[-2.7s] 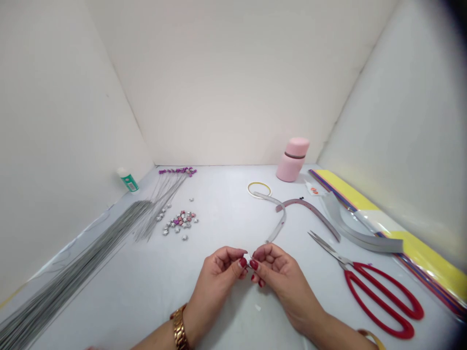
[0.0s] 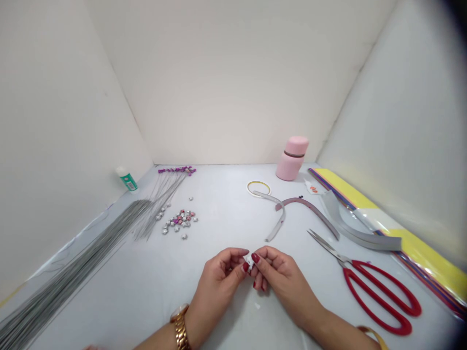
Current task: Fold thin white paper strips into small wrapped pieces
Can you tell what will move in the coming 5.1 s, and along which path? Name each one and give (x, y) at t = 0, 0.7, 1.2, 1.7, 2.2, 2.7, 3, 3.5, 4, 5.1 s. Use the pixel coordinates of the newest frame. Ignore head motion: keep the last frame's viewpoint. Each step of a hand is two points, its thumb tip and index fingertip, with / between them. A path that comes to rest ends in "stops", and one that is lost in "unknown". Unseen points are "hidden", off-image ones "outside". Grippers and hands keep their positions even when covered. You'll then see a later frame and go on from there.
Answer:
left hand: (251, 263)/(253, 259) (247, 269)/(250, 270) (250, 268)/(251, 274) (247, 267)/(248, 272) (247, 263)/(247, 270) (248, 265)/(248, 255) (249, 263)/(252, 260) (251, 263)/(254, 260) (248, 260)/(248, 261) (251, 263)/(252, 259)
right hand: (254, 255)/(252, 269) (254, 252)/(254, 266) (254, 253)/(254, 268) (252, 253)/(252, 268) (251, 256)/(253, 270) (251, 255)/(250, 269) (250, 258)/(249, 271) (251, 259)/(250, 272) (248, 268)/(242, 264) (252, 262)/(244, 272)

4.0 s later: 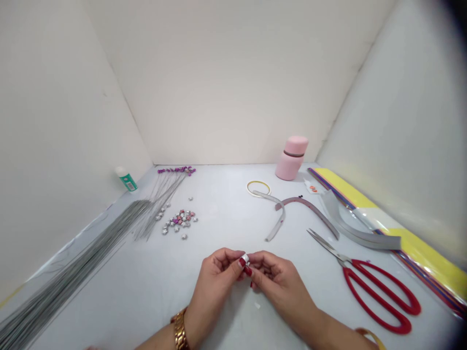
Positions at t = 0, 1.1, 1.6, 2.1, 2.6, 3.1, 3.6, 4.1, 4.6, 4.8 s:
left hand: (247, 259)/(248, 261) (250, 262)/(252, 258) (248, 263)/(248, 254) (250, 266)/(253, 262) (253, 269)/(258, 264) (254, 265)/(256, 264) (255, 271)/(254, 263) (247, 263)/(251, 257) (245, 268)/(250, 256) (248, 266)/(250, 261)
right hand: (248, 267)/(241, 263) (251, 262)/(244, 271) (252, 266)/(243, 263) (254, 263)/(253, 273) (256, 263)/(258, 276) (254, 256)/(256, 271) (253, 259)/(256, 272) (250, 254)/(252, 269) (248, 256)/(251, 273) (252, 255)/(253, 272)

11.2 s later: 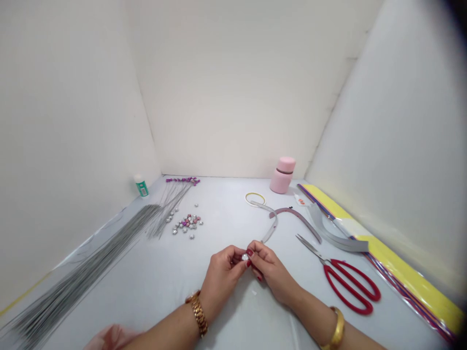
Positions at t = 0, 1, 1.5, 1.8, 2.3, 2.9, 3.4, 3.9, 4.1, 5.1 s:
small folded white paper piece: (245, 258) (240, 254) (236, 250) (236, 250) (233, 245) (237, 248) (238, 249) (239, 248) (239, 248) (245, 250)
red-handled scissors: (337, 270) (332, 270) (333, 272) (333, 273) (263, 257) (258, 265) (259, 266) (305, 246) (316, 254) (314, 249)
left hand: (248, 261)/(250, 260) (242, 251)/(241, 248) (237, 249)/(237, 244) (236, 248)/(236, 243) (233, 243)/(232, 239) (239, 245)/(238, 243) (240, 248)/(239, 246) (238, 245)/(237, 244) (237, 245)/(237, 244) (245, 252)/(247, 252)
right hand: (249, 249)/(250, 260) (319, 259)/(315, 253) unknown

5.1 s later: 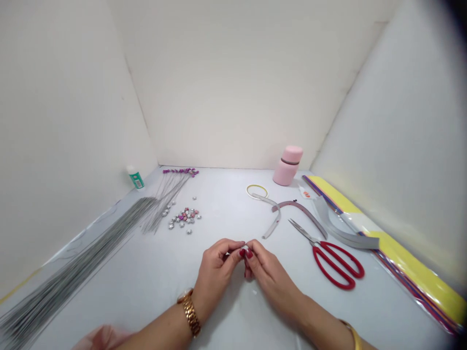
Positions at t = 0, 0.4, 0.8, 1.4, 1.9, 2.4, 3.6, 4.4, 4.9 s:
small folded white paper piece: (245, 249) (247, 254) (249, 260) (247, 253) (246, 249) (246, 249) (240, 251) (244, 250) (245, 251)
left hand: (246, 251)/(248, 252) (246, 261)/(251, 258) (247, 270)/(253, 269) (242, 261)/(248, 257) (242, 253)/(248, 248) (240, 254)/(246, 250) (242, 248)/(240, 257) (241, 250)/(248, 253) (242, 251)/(248, 252)
right hand: (249, 249)/(249, 264) (250, 257)/(247, 271) (251, 264)/(249, 279) (251, 258)/(245, 268) (249, 244)/(250, 263) (250, 253)/(245, 259) (244, 253)/(243, 265) (247, 250)/(244, 267) (248, 250)/(244, 265)

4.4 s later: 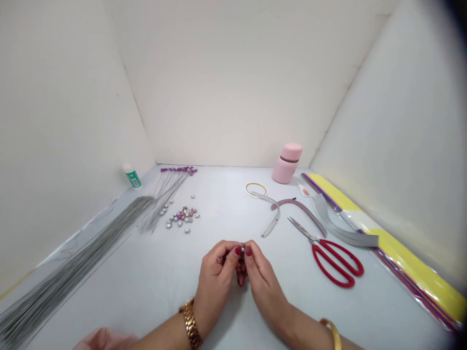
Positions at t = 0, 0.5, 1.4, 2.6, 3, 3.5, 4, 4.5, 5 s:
left hand: (239, 249)/(247, 252) (241, 250)/(247, 252) (238, 251)/(237, 269) (239, 253)/(244, 272) (242, 257)/(243, 274) (238, 250)/(238, 266) (239, 255)/(242, 271) (238, 259)/(238, 275) (238, 252)/(243, 267)
right hand: (246, 249)/(243, 266) (247, 249)/(243, 265) (247, 254)/(241, 263) (247, 256)/(245, 271) (248, 259)/(245, 271) (249, 253)/(244, 259) (248, 255)/(244, 269) (246, 259)/(245, 272) (244, 252)/(241, 267)

